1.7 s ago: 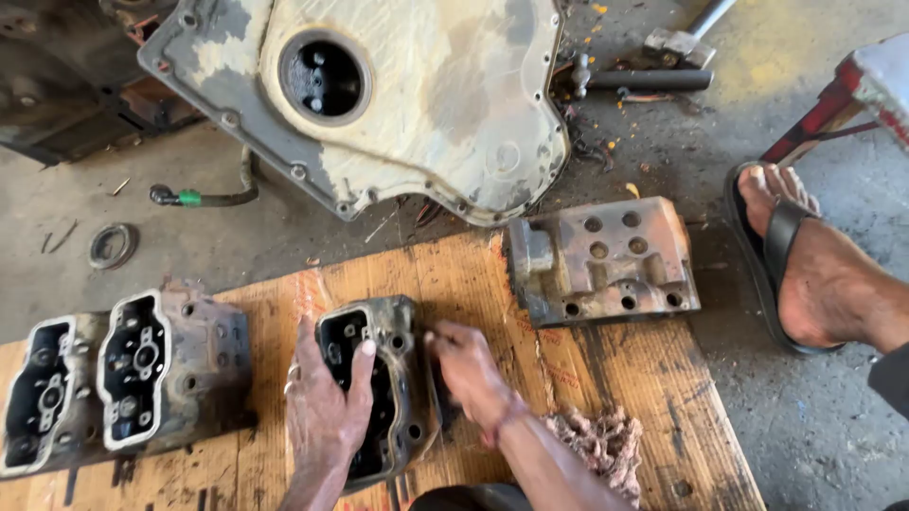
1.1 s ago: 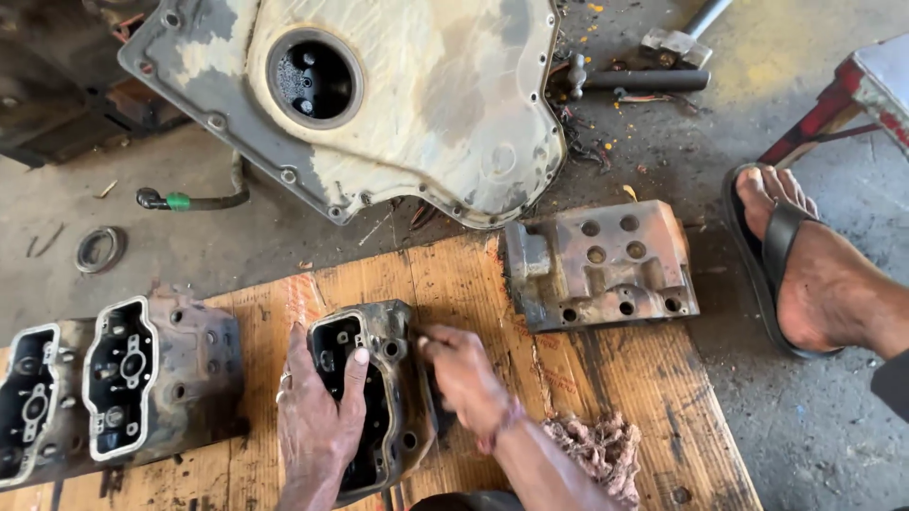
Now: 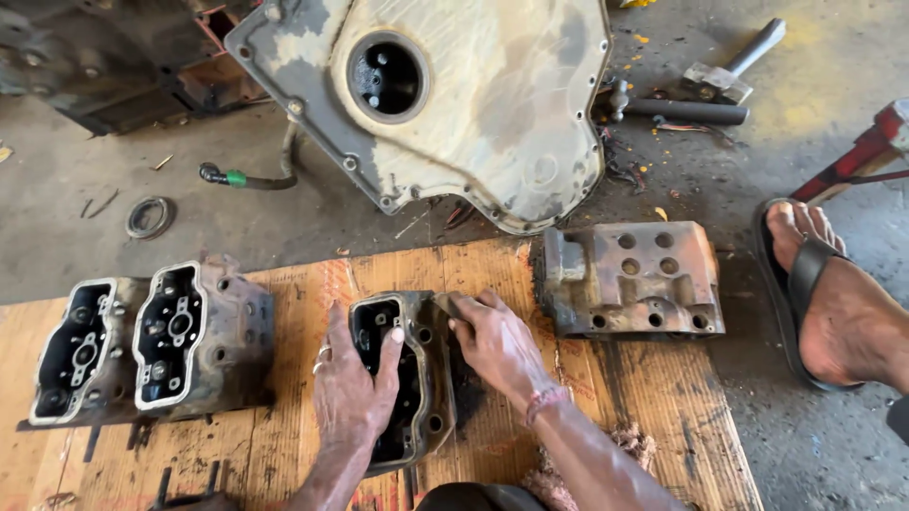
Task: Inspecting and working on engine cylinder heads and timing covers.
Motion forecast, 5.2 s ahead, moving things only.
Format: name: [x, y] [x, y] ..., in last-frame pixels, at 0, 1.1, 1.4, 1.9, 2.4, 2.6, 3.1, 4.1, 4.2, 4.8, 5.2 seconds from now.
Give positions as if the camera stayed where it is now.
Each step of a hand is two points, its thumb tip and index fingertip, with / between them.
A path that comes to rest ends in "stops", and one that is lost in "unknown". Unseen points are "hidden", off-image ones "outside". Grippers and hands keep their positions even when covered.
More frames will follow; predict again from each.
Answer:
small flat metal scraper blade: [445, 305] [447, 285] [442, 287] [439, 285] [439, 290] [436, 289] [447, 284] [433, 288] [434, 297] [431, 305] [423, 294]
right hand: [463, 325]/[454, 300] [478, 293]/[444, 276] [477, 290]/[444, 279] [475, 290]/[439, 280] [468, 297]/[443, 284] [467, 292]/[471, 303] [457, 296]/[441, 277] [454, 306]/[434, 283] [466, 313]/[448, 298] [455, 318]/[437, 297] [457, 311]/[430, 287]

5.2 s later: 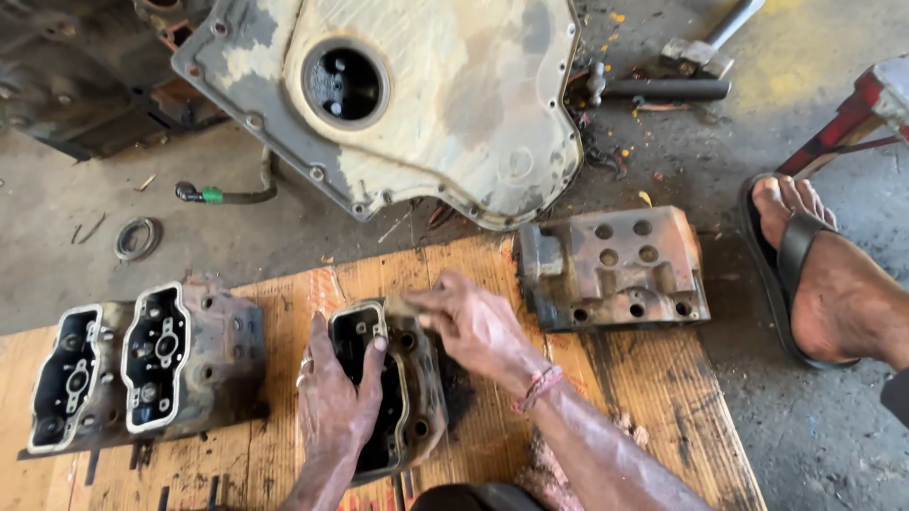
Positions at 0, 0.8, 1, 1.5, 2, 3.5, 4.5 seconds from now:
small flat metal scraper blade: [401, 304] [404, 292] [412, 319] [404, 296] [406, 304] [419, 299] [414, 299]
right hand: [435, 319]/[407, 296] [434, 299]/[413, 284] [446, 336]/[415, 314] [429, 302]/[410, 278] [433, 310]/[428, 308] [446, 293]/[437, 292] [452, 306]/[435, 303]

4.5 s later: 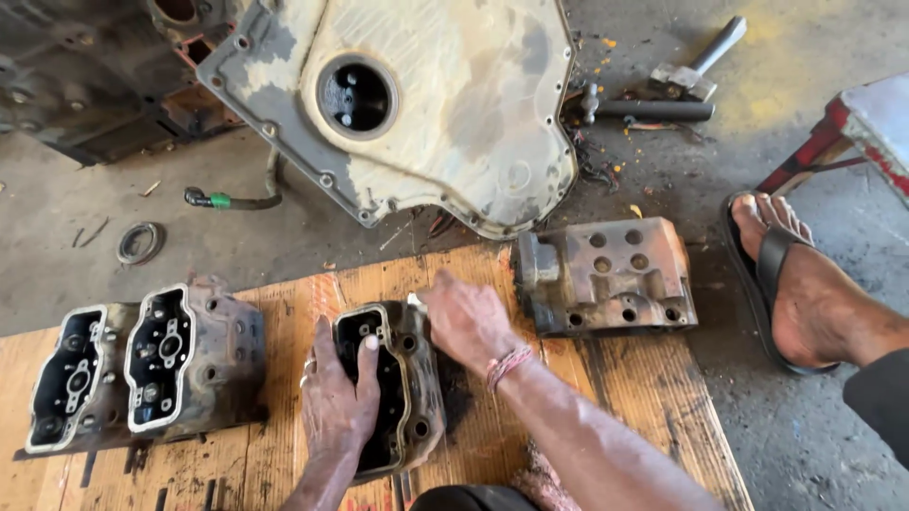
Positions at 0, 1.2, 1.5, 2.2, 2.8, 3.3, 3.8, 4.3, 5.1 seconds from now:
small flat metal scraper blade: [416, 301] [417, 304] [414, 310] [427, 327] [442, 359] [437, 344] [436, 351] [426, 352] [429, 349]
right hand: [452, 308]/[435, 306] [448, 315]/[422, 298] [445, 310]/[424, 308] [450, 332]/[430, 321] [445, 376]/[445, 354] [442, 356]/[442, 338] [441, 358]/[438, 347] [426, 366]/[425, 341] [432, 354]/[430, 342]

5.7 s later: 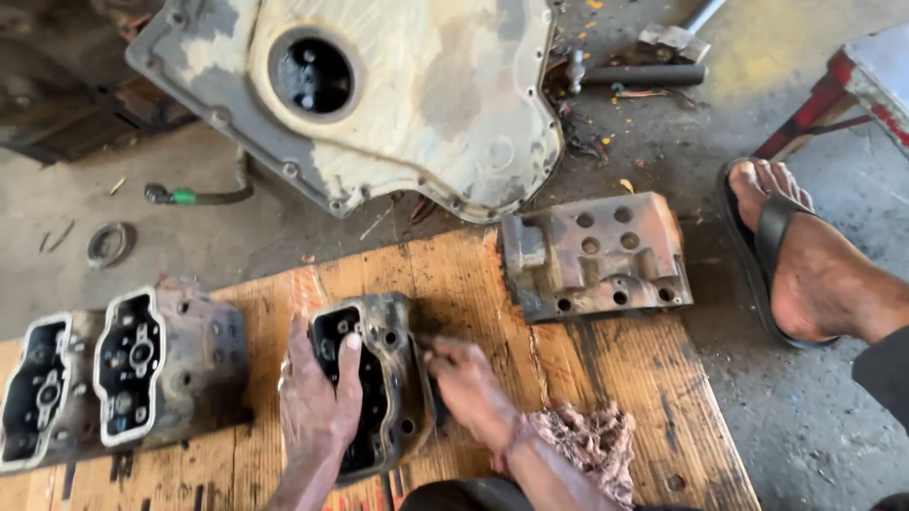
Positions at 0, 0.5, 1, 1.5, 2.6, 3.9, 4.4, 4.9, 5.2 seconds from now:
small flat metal scraper blade: [422, 345] [408, 378] [415, 377] [418, 388] [436, 403] [444, 396] [437, 370] [447, 425] [453, 422]
right hand: [430, 358]/[428, 345] [433, 402]/[419, 381] [430, 403]/[419, 379] [428, 408]/[414, 393] [445, 421]/[436, 402] [446, 404]/[438, 389] [437, 379]/[436, 372] [460, 434]/[455, 435] [461, 431]/[451, 425]

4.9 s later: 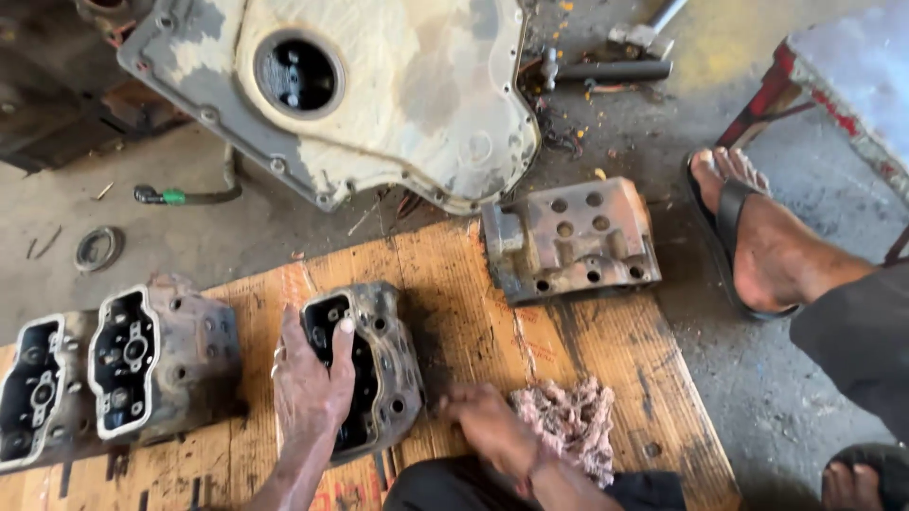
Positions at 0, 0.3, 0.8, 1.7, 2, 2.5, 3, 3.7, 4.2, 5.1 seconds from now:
small flat metal scraper blade: [433, 405] [439, 400] [446, 406] [445, 384] [440, 384] [436, 400] [428, 362] [429, 412] [446, 409] [438, 411]
left hand: [346, 325]/[283, 308] [351, 323]/[290, 306] [356, 326]/[292, 305] [370, 326]/[309, 307] [365, 324]/[304, 308] [361, 322]/[299, 307] [360, 325]/[297, 309] [355, 324]/[291, 310] [357, 324]/[296, 307] [352, 330]/[293, 313]
right hand: [446, 411]/[442, 414] [446, 408]/[437, 404] [453, 414]/[442, 404] [450, 390]/[448, 379] [447, 396]/[435, 389] [462, 415]/[441, 387] [449, 387]/[439, 348] [451, 416]/[428, 396] [458, 416]/[455, 431] [452, 418]/[452, 421]

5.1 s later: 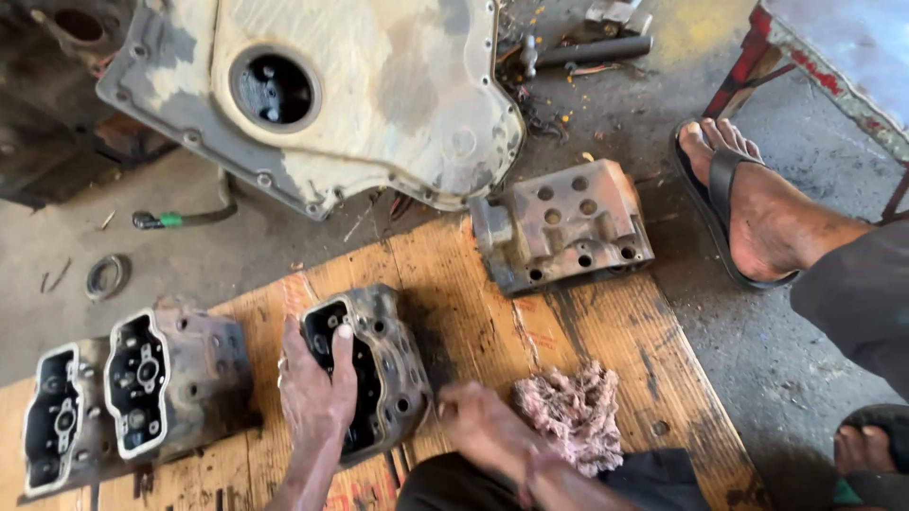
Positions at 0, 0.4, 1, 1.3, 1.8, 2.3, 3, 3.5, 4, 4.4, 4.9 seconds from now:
small flat metal scraper blade: [438, 405] [436, 396] [439, 393] [433, 392] [425, 394] [395, 418] [392, 434] [390, 436] [384, 439] [396, 419] [395, 427]
left hand: [343, 330]/[286, 319] [348, 328]/[287, 316] [348, 327]/[288, 316] [344, 331]/[288, 318] [344, 330]/[283, 318] [336, 335]/[274, 326] [333, 333]/[264, 320] [334, 338]/[274, 326] stops
right hand: [451, 410]/[452, 414] [451, 403]/[441, 402] [449, 423]/[442, 432] [453, 412]/[441, 402] [440, 400]/[431, 413] [410, 431]/[400, 404] [408, 446]/[393, 426] [412, 445]/[396, 428] [397, 447]/[382, 425] [418, 425]/[400, 410] [411, 440]/[395, 425]

